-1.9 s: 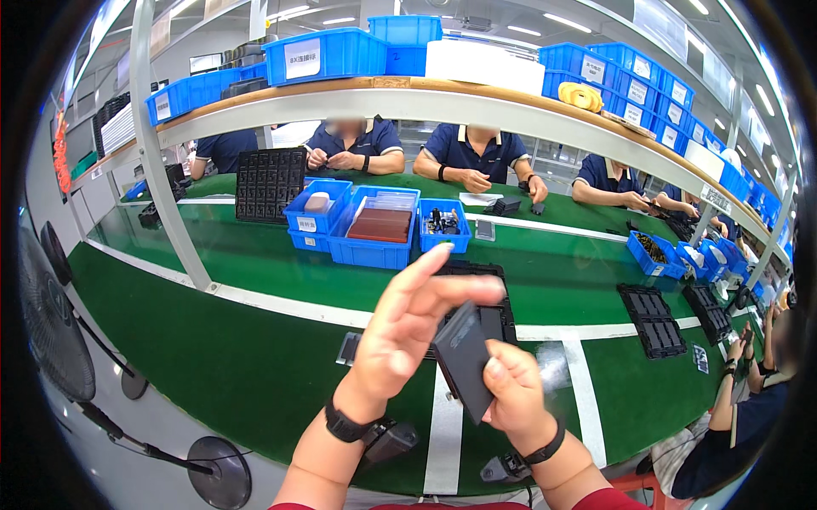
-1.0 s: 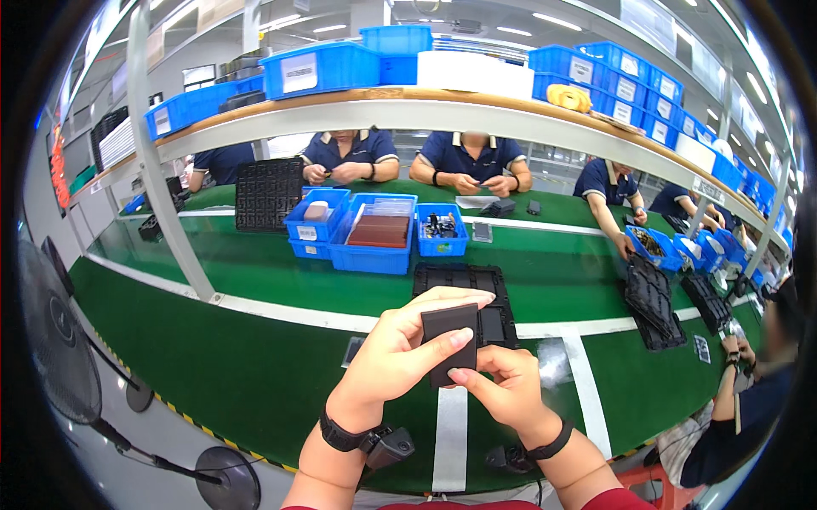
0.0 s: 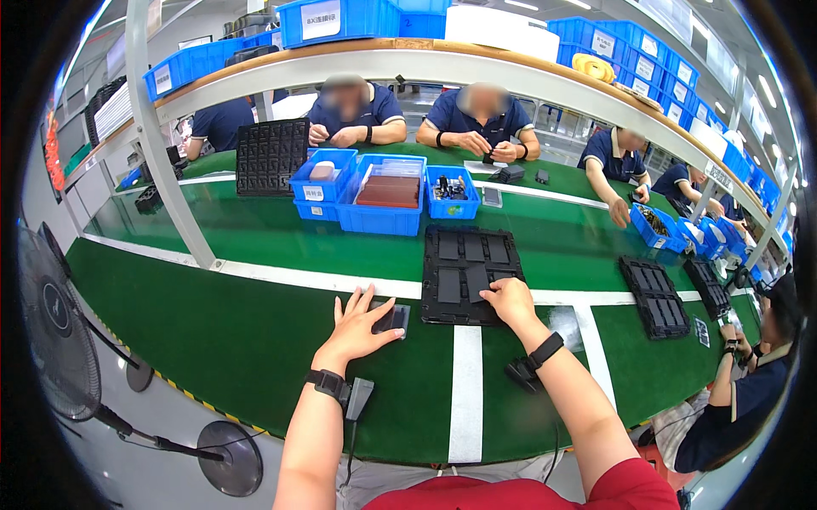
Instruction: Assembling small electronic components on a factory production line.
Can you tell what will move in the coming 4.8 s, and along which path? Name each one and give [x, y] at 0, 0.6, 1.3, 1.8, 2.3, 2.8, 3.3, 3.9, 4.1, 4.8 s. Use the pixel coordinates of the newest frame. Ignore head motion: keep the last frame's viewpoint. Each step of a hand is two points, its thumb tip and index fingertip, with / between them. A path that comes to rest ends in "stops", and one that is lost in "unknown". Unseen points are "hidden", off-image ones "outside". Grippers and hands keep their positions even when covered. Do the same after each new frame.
clear sheet with black adhesive strips: [391, 320] [383, 316] [463, 365] [459, 363] [449, 391] stops
small clear backing strip: hidden hidden hidden [498, 357] [538, 363] [543, 364] [543, 364] hidden hidden hidden
left hand: [398, 332]/[391, 303] [390, 324]/[386, 300] [464, 359]/[461, 307] [456, 354]/[451, 310] [451, 381]/[454, 348] [450, 381]/[454, 349] [446, 379]/[434, 328] [444, 382]/[418, 322] [445, 380]/[417, 321] unknown
right hand: [483, 295]/[491, 290] [511, 321]/[505, 316] [486, 360]/[494, 348] [509, 341]/[512, 340] [545, 351]/[545, 343] [573, 328]/[571, 324] [554, 349]/[553, 343] [563, 331]/[569, 325] [536, 316]/[543, 307] [515, 289]/[511, 277]

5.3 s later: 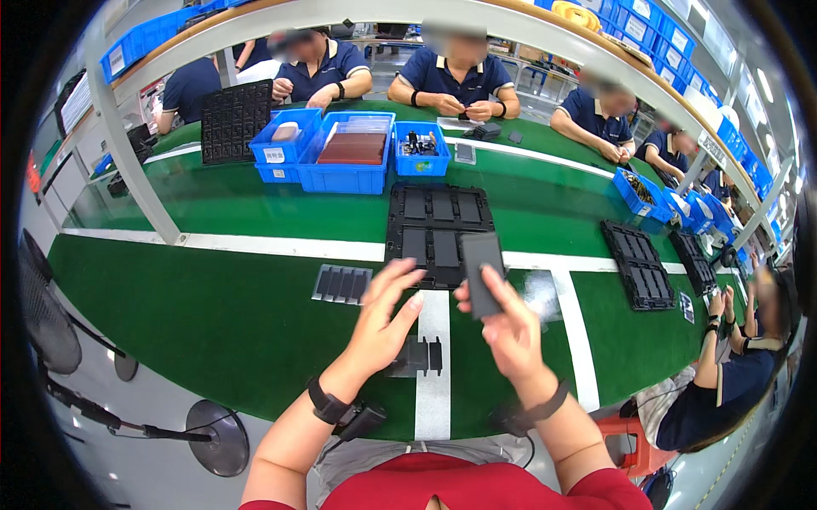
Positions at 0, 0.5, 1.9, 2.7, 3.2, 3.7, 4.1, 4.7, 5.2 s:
flat black battery: [483, 273] [469, 317] [459, 335] [462, 327] [463, 335] [459, 340] [462, 338] [461, 337] [479, 332]
left hand: [422, 306]/[422, 272] [464, 305]/[483, 285] [434, 304]/[472, 307] [452, 325]/[452, 278] [451, 333]/[457, 291] [449, 335]/[456, 294] [454, 331]/[457, 289] [450, 324]/[467, 280] [466, 303]/[495, 301]
right hand: [481, 317]/[486, 265] [463, 331]/[484, 296] [452, 356]/[450, 357] [477, 331]/[496, 291] [478, 335]/[482, 302] [468, 349]/[478, 309] [468, 345]/[477, 304] [499, 346]/[446, 350] [516, 349]/[464, 355]

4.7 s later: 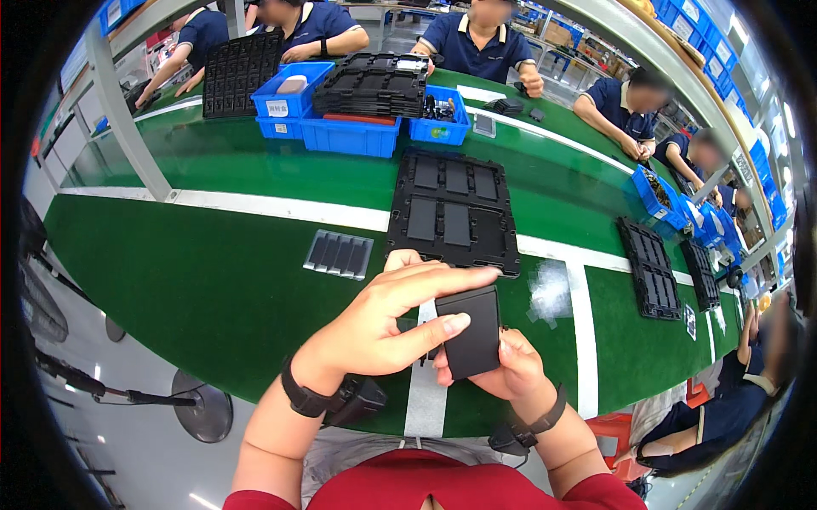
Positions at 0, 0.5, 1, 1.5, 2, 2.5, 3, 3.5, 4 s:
flat black battery: [468, 331] [487, 331] [503, 320] [471, 358] [468, 365] stops
clear sheet with black adhesive strips: [421, 327] [421, 327] [419, 339] [411, 350] stops
left hand: [456, 314]/[481, 264] [480, 293]/[509, 290] [419, 351]/[425, 326] [416, 377]/[429, 337] unknown
right hand: [508, 342]/[447, 340] [526, 347]/[467, 349] [527, 334]/[485, 325] [485, 379]/[472, 354] [485, 379]/[469, 362] stops

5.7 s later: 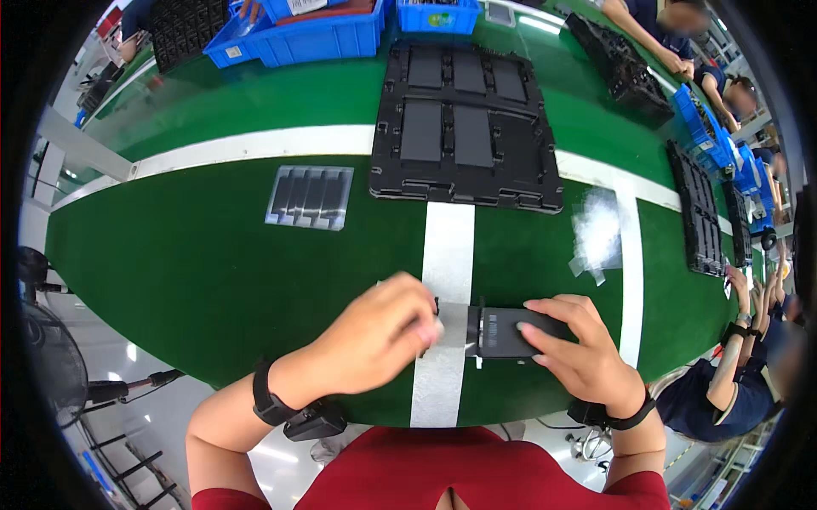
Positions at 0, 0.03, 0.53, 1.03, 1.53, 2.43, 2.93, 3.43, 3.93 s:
flat black battery: [521, 333] [526, 332] [564, 328] [644, 325] [551, 307] [451, 469] [613, 287] [626, 124] [664, 211]
clear sheet with black adhesive strips: [411, 319] [402, 315] hidden hidden hidden [403, 387] stops
left hand: [414, 307]/[413, 310] [427, 329]/[423, 324] [542, 309]/[535, 309] unknown
right hand: [544, 358]/[524, 330] [550, 359]/[533, 326] [610, 341]/[530, 342] [645, 284]/[585, 341] [575, 304]/[554, 255] [517, 395]/[430, 378] [595, 303]/[543, 279] [630, 307]/[662, 295] [680, 324]/[715, 333]

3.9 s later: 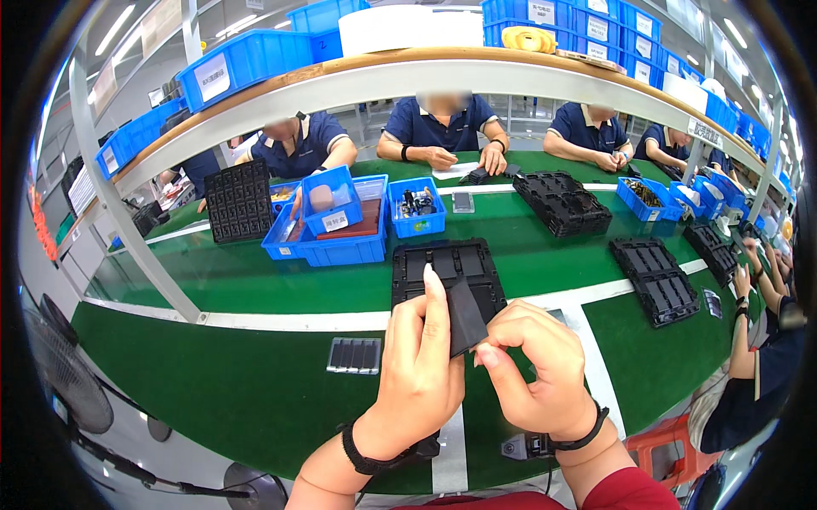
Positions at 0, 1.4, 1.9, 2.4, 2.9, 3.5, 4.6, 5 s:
flat black battery: [463, 319] [444, 342] [426, 359] [428, 363] [441, 355] [453, 343] [427, 384] [412, 369]
left hand: [450, 338]/[432, 269] [452, 345]/[470, 301] [412, 351]/[449, 296] [421, 358]/[436, 283] [430, 350]/[430, 294] [439, 354]/[395, 292] [433, 384]/[397, 280] [423, 359]/[410, 326]
right hand: [483, 347]/[490, 342] [506, 318]/[520, 316] [455, 356]/[453, 357] [454, 357]/[455, 359] [466, 352]/[465, 348] [472, 341]/[469, 345] [445, 353]/[422, 400] [438, 377]/[430, 361]

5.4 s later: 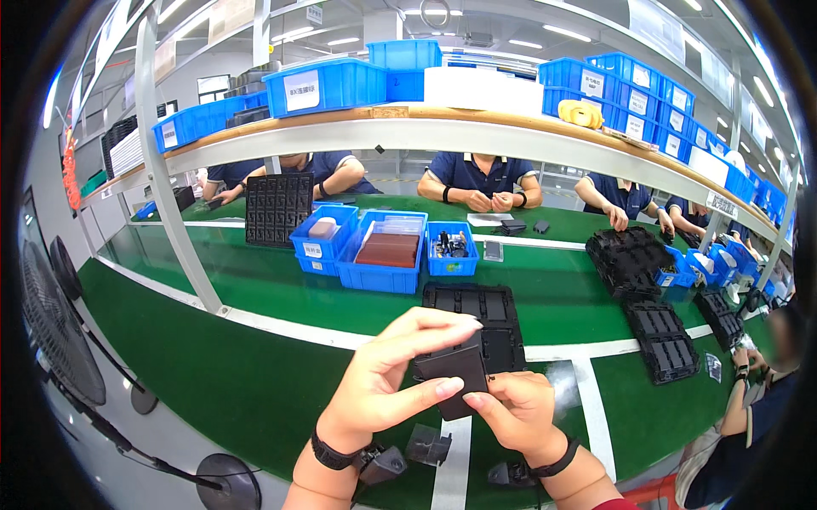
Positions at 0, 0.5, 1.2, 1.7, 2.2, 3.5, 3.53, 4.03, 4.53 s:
flat black battery: [454, 377] [458, 373] [517, 330] [498, 345] [498, 348] [498, 348] [498, 348] [498, 348] hidden
clear sheet with black adhesive strips: [429, 446] [429, 446] [430, 448] [430, 444] [461, 394] [451, 437] [448, 442] [440, 443] [449, 442]
left hand: [462, 390]/[475, 328] [473, 374]/[490, 327] [444, 442]/[450, 397] [439, 461]/[446, 424] [467, 411]/[458, 370] [440, 428]/[431, 387] [439, 433]/[432, 393] [432, 435]/[424, 396] [431, 409]/[430, 393]
right hand: [465, 398]/[468, 391] [467, 388]/[465, 384] [520, 335]/[520, 348] [499, 345]/[503, 349] [494, 363]/[497, 366] [555, 394]/[564, 381] [557, 393]/[566, 377] [559, 385]/[562, 385] [454, 321]/[462, 311]

